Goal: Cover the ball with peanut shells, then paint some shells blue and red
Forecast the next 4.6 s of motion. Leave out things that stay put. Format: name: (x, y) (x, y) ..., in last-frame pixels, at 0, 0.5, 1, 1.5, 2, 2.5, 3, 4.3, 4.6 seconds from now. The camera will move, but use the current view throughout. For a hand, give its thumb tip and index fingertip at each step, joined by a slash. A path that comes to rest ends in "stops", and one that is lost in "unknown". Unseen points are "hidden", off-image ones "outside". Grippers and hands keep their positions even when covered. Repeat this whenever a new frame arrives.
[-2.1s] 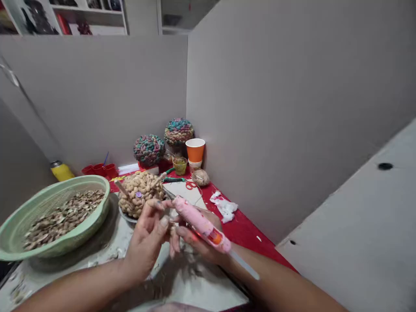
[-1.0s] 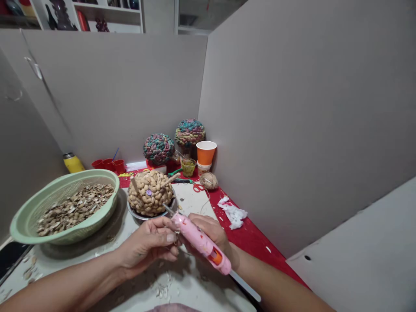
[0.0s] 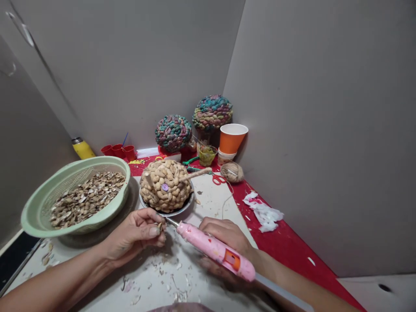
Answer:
pink hot glue gun: (214, 251) (213, 257) (208, 261) stops
left hand: (160, 230)/(159, 222) (156, 225)/(157, 216) (160, 229)/(159, 221) (162, 229)/(160, 221) (162, 229)/(160, 217) (161, 229)/(159, 213) (160, 230)/(158, 213) (156, 225)/(152, 208) (157, 224)/(152, 207)
right hand: (201, 266)/(203, 252) (197, 271)/(200, 254) (190, 275)/(198, 257) (190, 272)/(201, 260) (190, 267)/(205, 260) (191, 262)/(206, 259) (190, 262)/(205, 257) (191, 259)/(208, 260) (191, 263)/(208, 260)

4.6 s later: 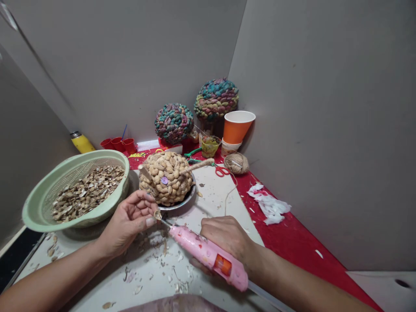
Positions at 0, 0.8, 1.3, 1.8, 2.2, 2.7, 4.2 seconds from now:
pink hot glue gun: (208, 256) (207, 255) (212, 252) (222, 207) stops
small peanut shell piece: (157, 216) (160, 222) (157, 216) (136, 208) (129, 208) (143, 209) hidden
left hand: (155, 219)/(151, 202) (160, 226)/(156, 206) (155, 220)/(147, 204) (134, 213)/(116, 217) (126, 213)/(110, 222) (140, 212)/(133, 225) (145, 184)/(143, 184)
right hand: (191, 258)/(209, 254) (190, 255)/(210, 254) (197, 250)/(217, 252) (223, 213)/(228, 212) (227, 192)/(225, 190) (158, 184)/(138, 177) (142, 164)/(137, 164)

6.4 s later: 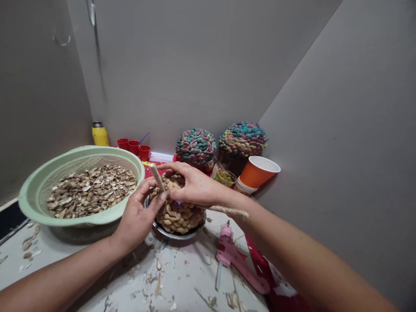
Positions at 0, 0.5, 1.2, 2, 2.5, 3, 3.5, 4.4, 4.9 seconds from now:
right hand: (168, 194)/(155, 170) (171, 194)/(155, 170) (169, 192)/(156, 172) (171, 193)/(156, 172) (172, 191)/(157, 172) (173, 194)/(156, 171) (172, 194)/(157, 171) (229, 181)/(221, 188) (212, 192)/(204, 216)

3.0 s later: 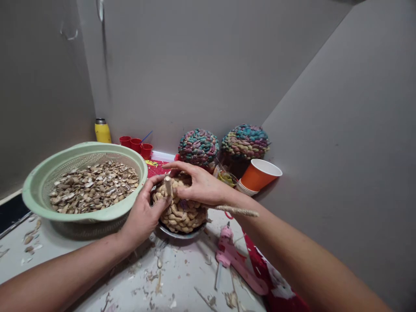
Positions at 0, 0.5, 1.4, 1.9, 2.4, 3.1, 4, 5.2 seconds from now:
peanut-shell-covered ball with stick legs: (180, 205) (180, 205) (179, 204) (179, 201) (190, 189) (211, 165) (220, 162) (211, 162)
right hand: (177, 193)/(161, 169) (176, 193)/(161, 170) (234, 182)/(225, 188) (215, 192)/(207, 216) (224, 192)/(197, 198) (266, 184)/(215, 170) (309, 212)/(231, 164) (255, 180)/(212, 170)

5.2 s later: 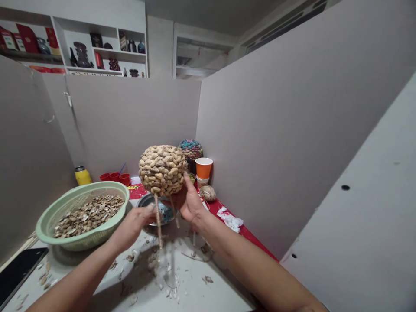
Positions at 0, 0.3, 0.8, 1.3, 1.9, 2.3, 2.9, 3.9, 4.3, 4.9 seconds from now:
peanut-shell-covered ball with stick legs: (162, 171) (157, 189) (160, 200) (161, 198) (163, 195) (161, 193) stops
right hand: (182, 172)/(166, 175) (173, 180)/(162, 192) (170, 182)/(176, 193) (171, 217)/(170, 219) (167, 207)/(166, 207) (166, 207)/(164, 206) (164, 201)/(164, 201) (165, 201)/(163, 201) (163, 203)/(164, 205) (158, 200)/(160, 200)

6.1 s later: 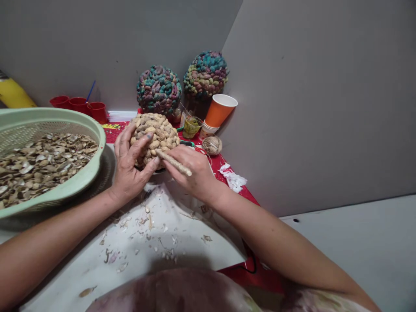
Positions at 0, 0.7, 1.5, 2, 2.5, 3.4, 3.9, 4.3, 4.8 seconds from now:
peanut-shell-covered ball with stick legs: (154, 141) (157, 140) (157, 141) (156, 142) (153, 144) (150, 146) (149, 144) stops
left hand: (158, 160)/(157, 135) (153, 155)/(153, 134) (151, 156)/(150, 137) (150, 154)/(151, 135) (146, 156)/(145, 137) (145, 155)/(147, 138) (145, 155)/(146, 138) stops
right hand: (164, 161)/(159, 160) (168, 123)/(159, 113) (169, 125)/(160, 114) (168, 126)/(159, 115) (165, 128)/(158, 117) (169, 129)/(162, 115) (154, 156)/(157, 116) stops

